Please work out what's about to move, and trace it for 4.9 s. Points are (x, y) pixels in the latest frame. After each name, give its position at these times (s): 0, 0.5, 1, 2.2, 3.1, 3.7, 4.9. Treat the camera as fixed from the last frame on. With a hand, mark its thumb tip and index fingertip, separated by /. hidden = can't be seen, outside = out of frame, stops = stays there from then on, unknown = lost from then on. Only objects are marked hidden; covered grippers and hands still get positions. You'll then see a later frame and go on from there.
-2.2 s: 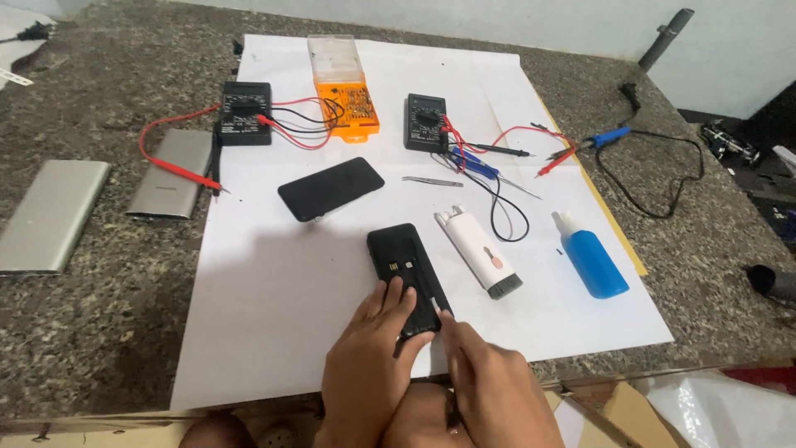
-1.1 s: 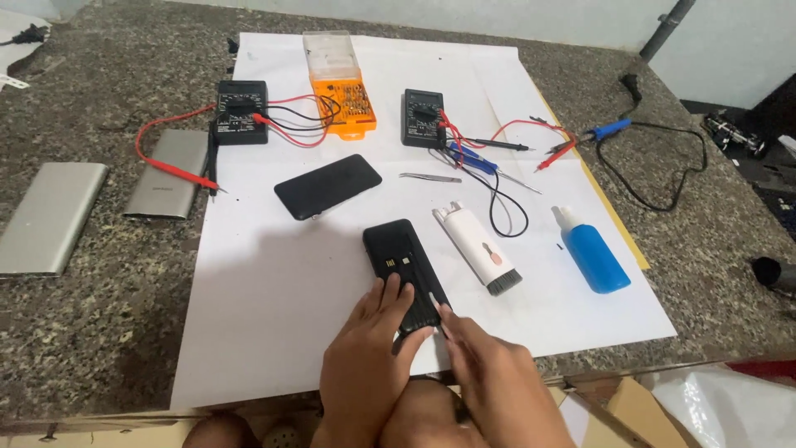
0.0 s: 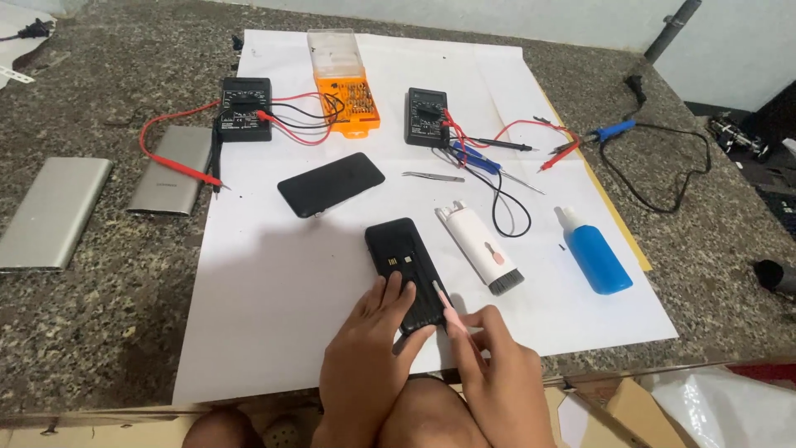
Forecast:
pink cleaning pen tool: (460, 330) (456, 334) (456, 337) (439, 307) (439, 301) (432, 284) (457, 344)
right hand: (450, 331)/(460, 339) (447, 341)/(449, 342) (444, 342)/(439, 333) (440, 318)/(442, 327) (438, 313)/(443, 324) (432, 295)/(441, 311) (448, 354)/(448, 349)

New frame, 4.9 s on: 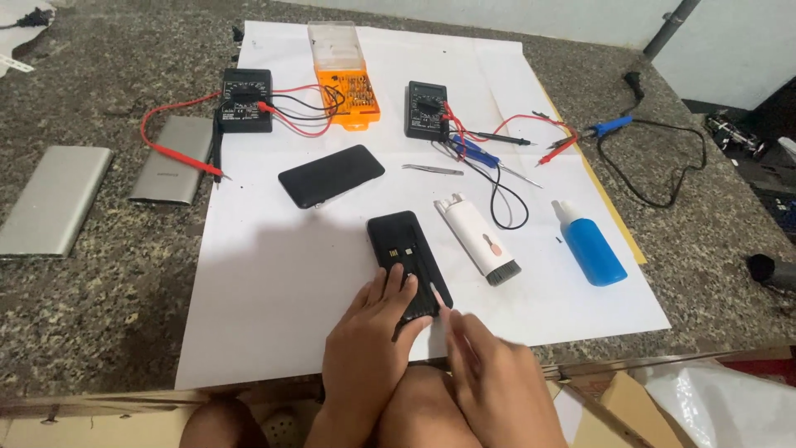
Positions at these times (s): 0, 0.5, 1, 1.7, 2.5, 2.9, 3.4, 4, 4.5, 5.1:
pink cleaning pen tool: (455, 331) (465, 349) (465, 352) (468, 353) (441, 293) (448, 311) (424, 257) (431, 275) (459, 338) (466, 353)
right hand: (446, 340)/(447, 336) (460, 361)/(459, 348) (463, 365)/(459, 346) (461, 359)/(457, 351) (436, 299)/(443, 310) (443, 316)/(441, 319) (426, 263)/(430, 276) (429, 282)/(434, 294) (452, 338)/(446, 334) (459, 365)/(457, 351)

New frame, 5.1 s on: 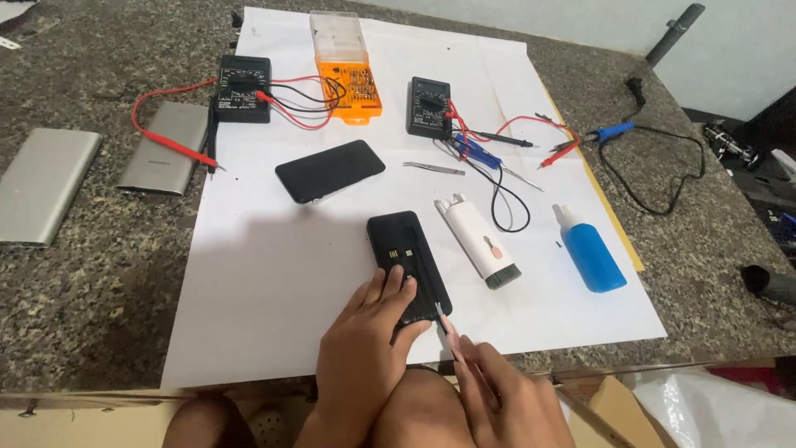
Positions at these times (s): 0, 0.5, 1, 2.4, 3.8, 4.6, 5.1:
pink cleaning pen tool: (464, 357) (470, 374) (475, 373) (461, 338) (459, 340) (460, 337) (465, 350)
right hand: (457, 369)/(455, 355) (470, 387)/(467, 380) (475, 376)/(461, 353) (458, 350)/(454, 334) (452, 347)/(449, 333) (452, 344)/(452, 335) (465, 357)/(451, 347)

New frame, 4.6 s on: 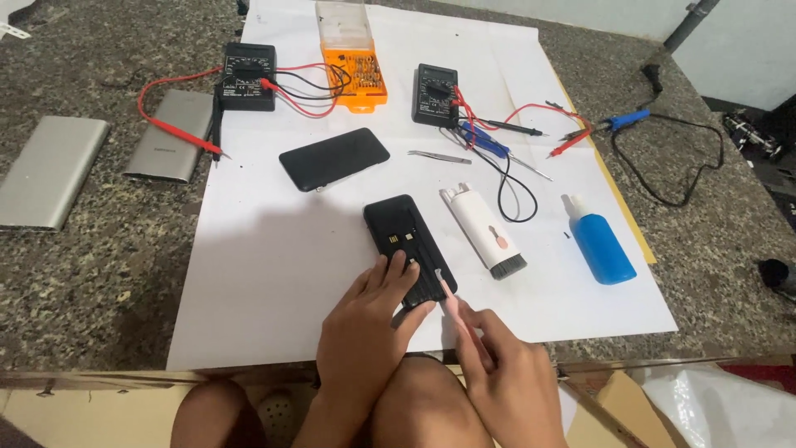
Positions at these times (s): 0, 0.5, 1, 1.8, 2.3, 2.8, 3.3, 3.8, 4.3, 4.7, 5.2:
pink cleaning pen tool: (463, 322) (468, 335) (460, 350) (472, 335) (469, 330) (470, 339) (465, 353) (462, 362) (466, 364) stops
left hand: (430, 304)/(414, 266) (430, 305)/(411, 263) (431, 334)/(427, 331) (427, 309)/(409, 263) (431, 308)/(418, 263) (431, 307)/(432, 288) (412, 310)/(413, 317) (404, 322)/(403, 321) (402, 326)/(402, 322) stops
right hand: (454, 329)/(455, 320) (468, 341)/(455, 332) (463, 369)/(447, 370) (476, 343)/(462, 333) (479, 325)/(469, 366) (481, 340)/(450, 329) (476, 356)/(452, 344) (472, 360)/(444, 365) (479, 358)/(452, 369) (484, 358)/(460, 370) (485, 354)/(460, 374)

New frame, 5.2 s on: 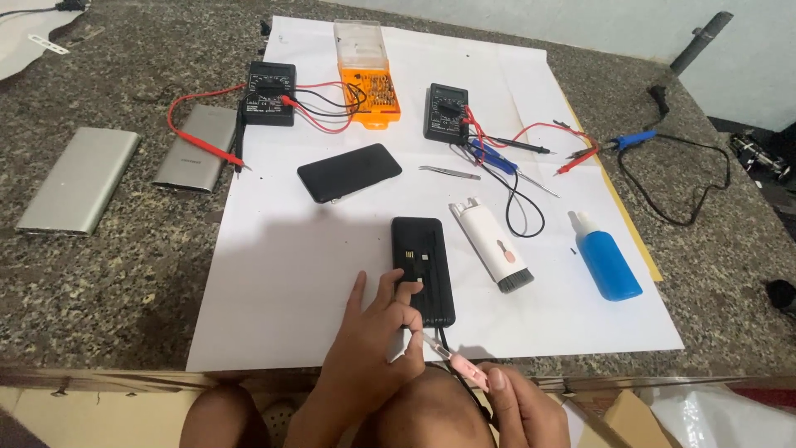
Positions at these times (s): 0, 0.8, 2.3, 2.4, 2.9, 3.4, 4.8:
pink cleaning pen tool: (476, 377) (473, 379) (459, 327) (455, 319) (465, 343) (471, 335) (459, 331)
left hand: (415, 343)/(411, 339) (422, 338)/(420, 348) (434, 324)/(413, 271) stops
right hand: (492, 369)/(467, 388) (487, 376)/(462, 376) (470, 326)/(447, 310) (465, 320)/(445, 309) (456, 340)/(448, 330) (464, 328)/(459, 347) (455, 333)/(453, 337)

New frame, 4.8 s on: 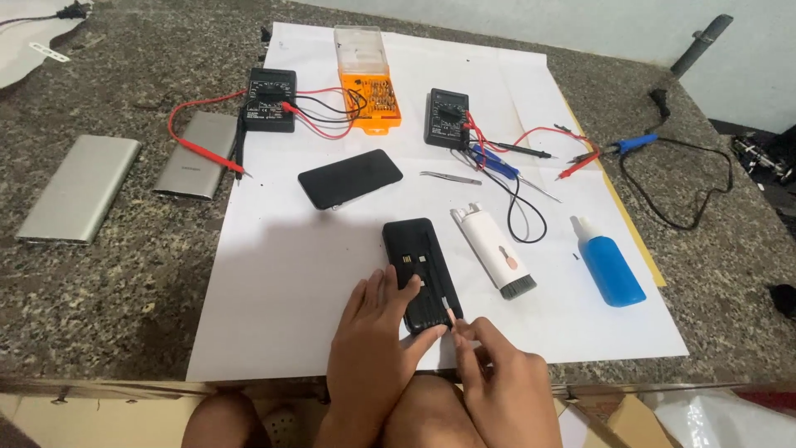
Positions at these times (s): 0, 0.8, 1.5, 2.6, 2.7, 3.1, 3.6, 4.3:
pink cleaning pen tool: (461, 337) (463, 343) (467, 354) (462, 361) (461, 365) (466, 360) (481, 346) (496, 335)
left hand: (440, 329)/(413, 277) (438, 329)/(414, 280) (425, 335)/(426, 292) (407, 324)/(408, 328) (411, 323)/(409, 329) (411, 322)/(413, 327) (437, 350)/(424, 352) (429, 340)/(422, 343)
right hand: (458, 339)/(456, 343) (462, 342)/(457, 352) (458, 355)/(452, 354) (456, 368)/(447, 358) (458, 366)/(449, 358) (462, 363)/(452, 358) (486, 347)/(473, 332) (467, 366)/(460, 344)

